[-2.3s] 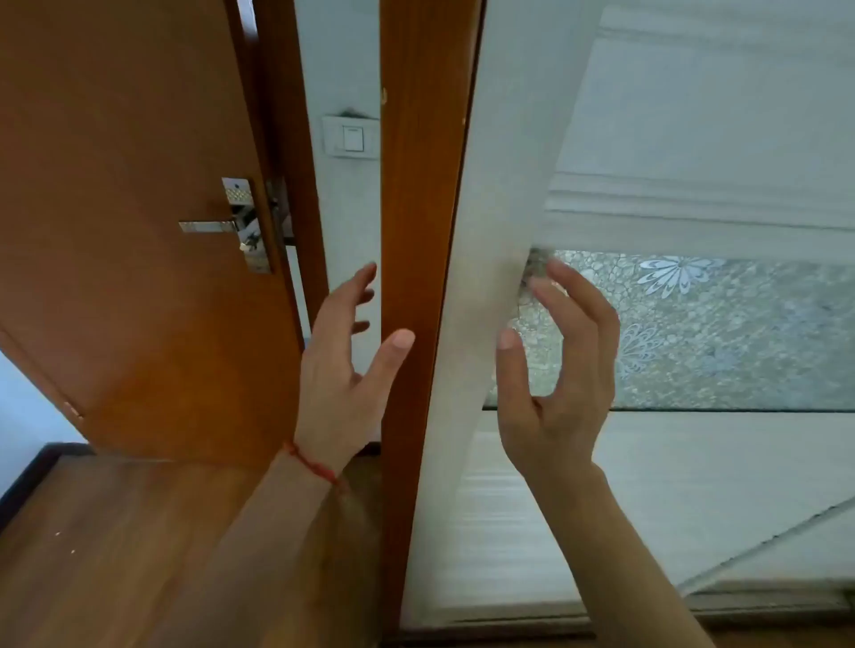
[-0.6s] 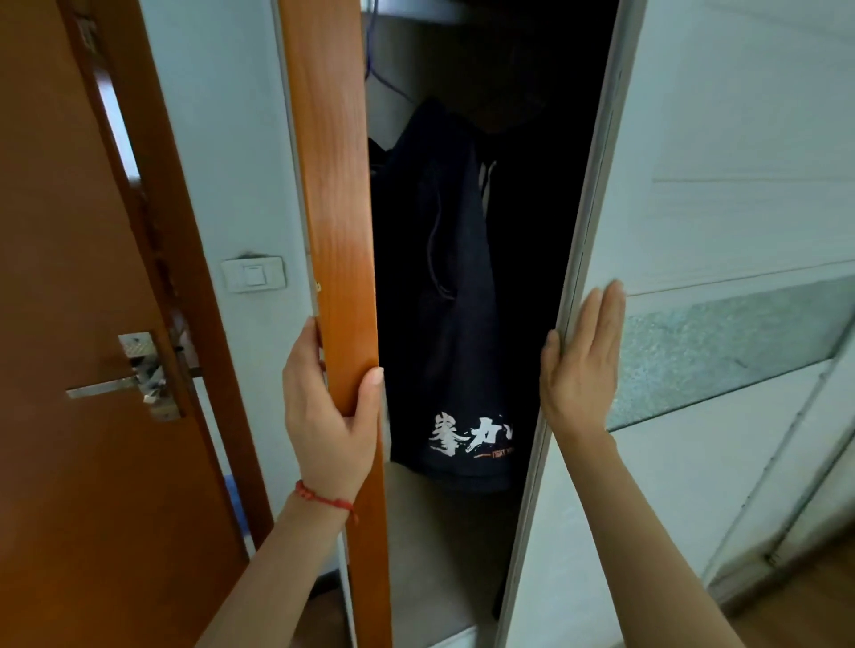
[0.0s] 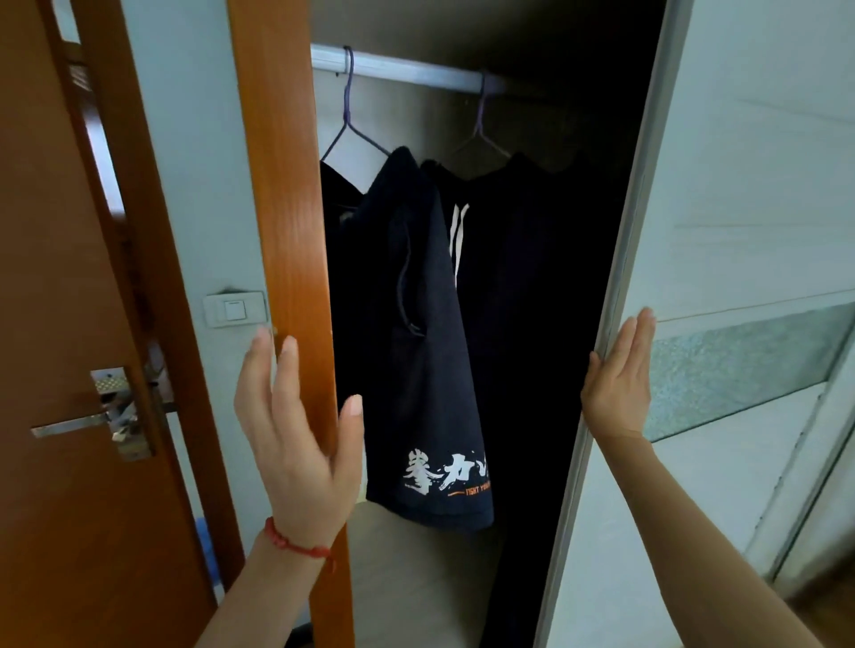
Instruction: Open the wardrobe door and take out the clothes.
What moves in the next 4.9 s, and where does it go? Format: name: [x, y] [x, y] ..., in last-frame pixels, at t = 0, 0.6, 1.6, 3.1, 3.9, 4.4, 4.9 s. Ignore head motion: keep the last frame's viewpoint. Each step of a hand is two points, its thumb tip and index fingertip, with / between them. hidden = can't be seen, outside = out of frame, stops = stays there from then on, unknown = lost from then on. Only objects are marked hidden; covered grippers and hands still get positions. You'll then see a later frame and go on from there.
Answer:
white sliding wardrobe door: [728, 361] [806, 307] outside outside stops
black shirt on blue hanger: hidden [607, 292] [597, 299] [607, 262] [627, 301] [657, 380] outside
brown cat shirt on blue hanger: hidden [633, 299] [633, 299] [634, 303] [673, 313] [815, 413] outside
left hand: [346, 384]/[289, 337] [589, 260]/[573, 238] [601, 169]/[605, 178] [600, 141]/[608, 154] [626, 205]/[626, 214] [692, 279]/[679, 300] outside
right hand: [598, 345]/[634, 318] [658, 336]/[698, 304] [726, 321]/[754, 296] [657, 181]/[655, 191] [729, 239]/[717, 263] outside unknown

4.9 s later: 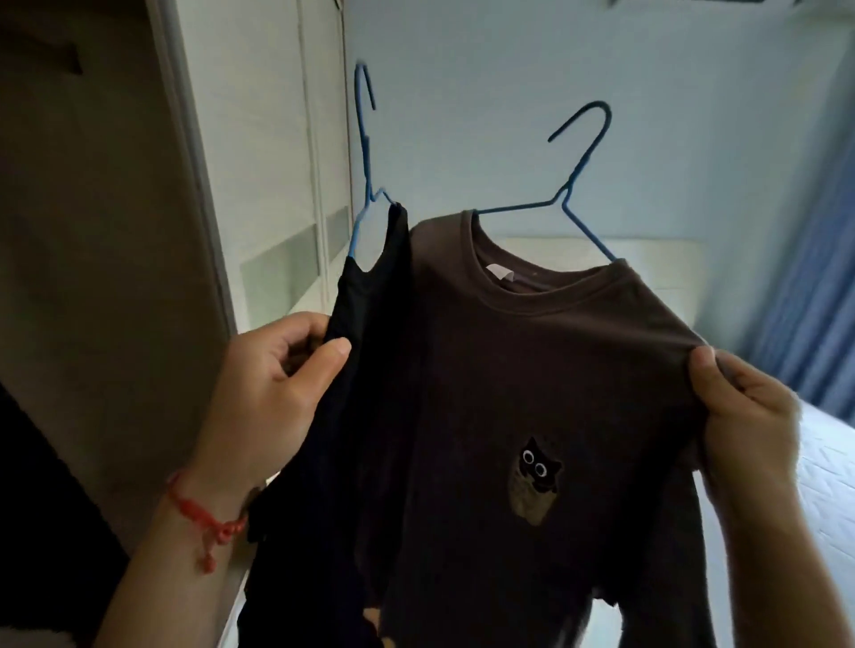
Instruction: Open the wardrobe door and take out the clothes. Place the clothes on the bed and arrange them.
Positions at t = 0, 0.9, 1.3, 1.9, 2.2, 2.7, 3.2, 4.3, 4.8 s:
black shirt on blue hanger: [321, 488] outside outside [590, 638] stops
brown cat shirt on blue hanger: [534, 461] outside outside hidden hidden hidden hidden hidden hidden
black drawstring pants on purple hanger: [47, 548] [47, 548] [47, 548] [47, 548] [47, 548] [47, 548] outside outside outside
left hand: [356, 338]/[357, 360] [657, 586]/[654, 603] outside/[627, 644] [300, 509]/[299, 499] [61, 439]/[47, 423] outside unknown
right hand: [690, 330]/[658, 354] outside outside [377, 491]/[375, 491] [183, 380]/[173, 384] outside outside outside [40, 255]/[74, 288]

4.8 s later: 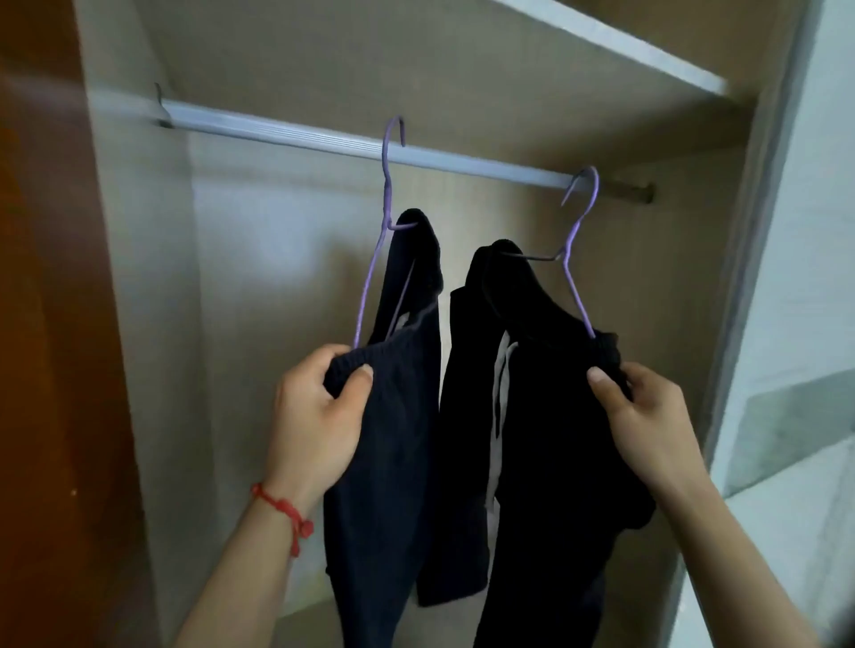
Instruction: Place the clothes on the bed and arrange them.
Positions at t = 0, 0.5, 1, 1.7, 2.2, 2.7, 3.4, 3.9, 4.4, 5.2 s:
navy printed shorts on purple hanger: [385, 468] [439, 629] outside hidden hidden hidden hidden hidden hidden hidden
black drawstring pants on purple hanger: [541, 481] outside hidden hidden hidden hidden hidden hidden hidden hidden
left hand: [372, 359]/[378, 368] [328, 551]/[311, 583] unknown
right hand: [589, 367]/[597, 397] outside unknown

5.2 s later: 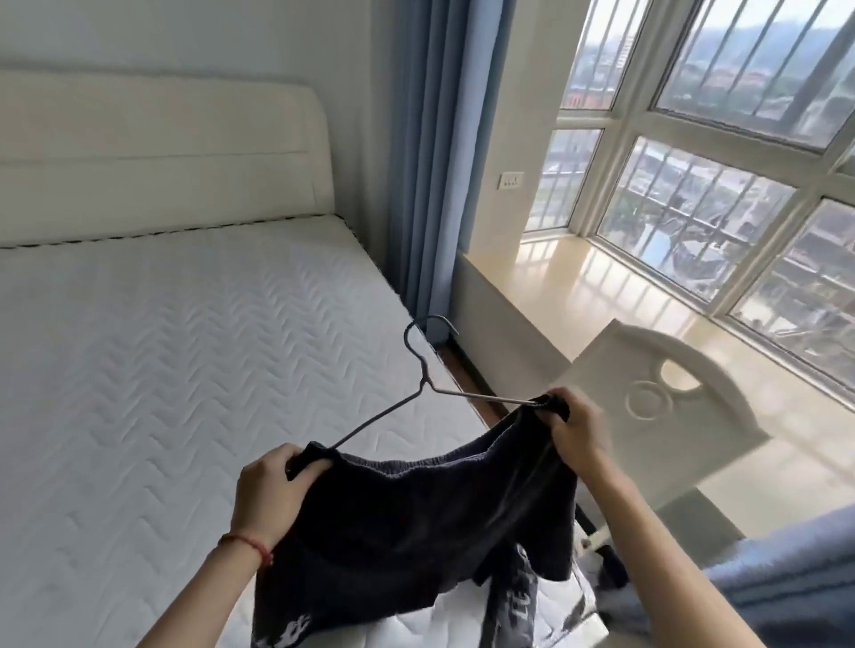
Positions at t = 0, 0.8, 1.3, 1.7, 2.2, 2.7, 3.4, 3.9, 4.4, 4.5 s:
navy printed shorts on purple hanger: [414, 534] [406, 515] [416, 516] [420, 509] [421, 509] [420, 527] [412, 531] [407, 534] [404, 514] [404, 514]
left hand: [328, 458]/[315, 470] [337, 428]/[320, 414] [300, 604]/[281, 584] [286, 604]/[284, 603] [303, 638]/[304, 637] outside [426, 602]/[432, 611] [475, 594]/[466, 599] [423, 621]/[425, 621] [399, 633]/[401, 633]
right hand: [541, 415]/[542, 399] [455, 409]/[475, 400] [417, 574]/[415, 564] [398, 567]/[402, 556] [416, 583]/[425, 593] [468, 608]/[468, 600] [498, 594]/[500, 604] [557, 546]/[560, 553] [515, 583]/[517, 581] [491, 592]/[490, 587]

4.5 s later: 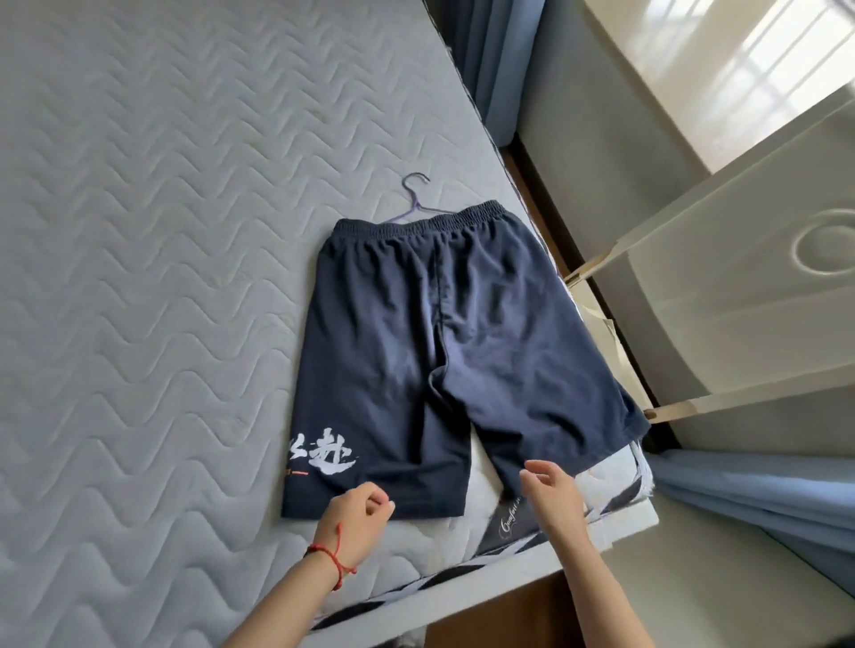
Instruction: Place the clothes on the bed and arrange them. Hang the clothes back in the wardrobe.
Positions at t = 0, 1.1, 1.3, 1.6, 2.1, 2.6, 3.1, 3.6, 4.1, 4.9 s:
left hand: [391, 502]/[391, 508] outside outside outside outside outside outside outside unknown
right hand: [522, 474]/[520, 465] outside outside outside outside outside outside outside unknown

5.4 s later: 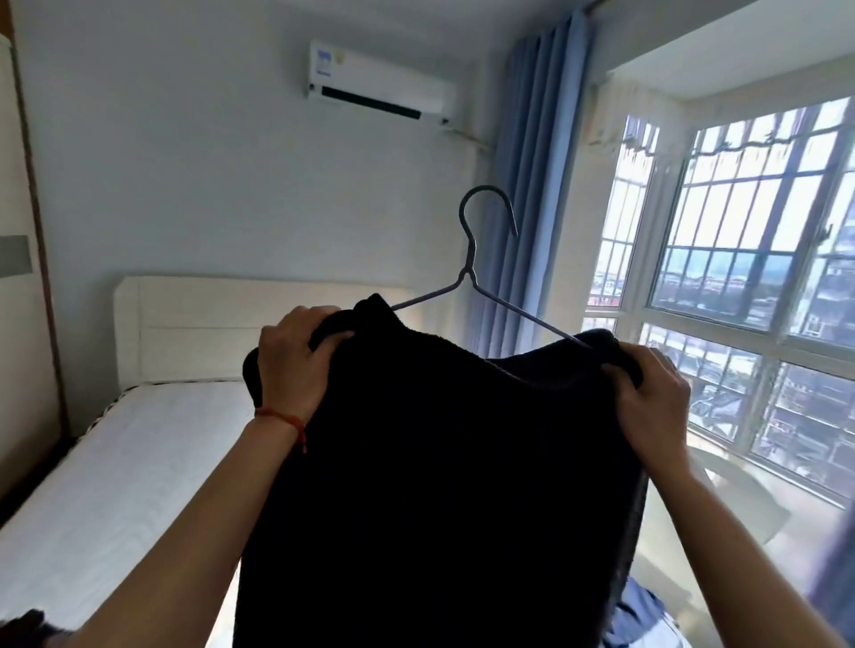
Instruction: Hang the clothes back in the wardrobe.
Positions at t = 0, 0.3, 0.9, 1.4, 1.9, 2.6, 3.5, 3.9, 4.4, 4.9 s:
black drawstring pants on purple hanger: [441, 534] [476, 494] [464, 463] [469, 484] [449, 513] [445, 564] [446, 572] [446, 565] [444, 564] [452, 562]
left hand: [350, 327]/[346, 315] [387, 342]/[389, 330] [394, 376]/[397, 370] [401, 422]/[401, 419] [388, 445]/[382, 442] [396, 642]/outside [409, 633]/[384, 646] [378, 633]/outside outside outside
right hand: [608, 365]/[604, 347] [584, 369]/[577, 353] [530, 383]/[522, 371] [503, 421]/[496, 413] [469, 446]/[466, 439] [426, 623]/[422, 625] [437, 643]/outside [442, 625]/[441, 628] outside outside

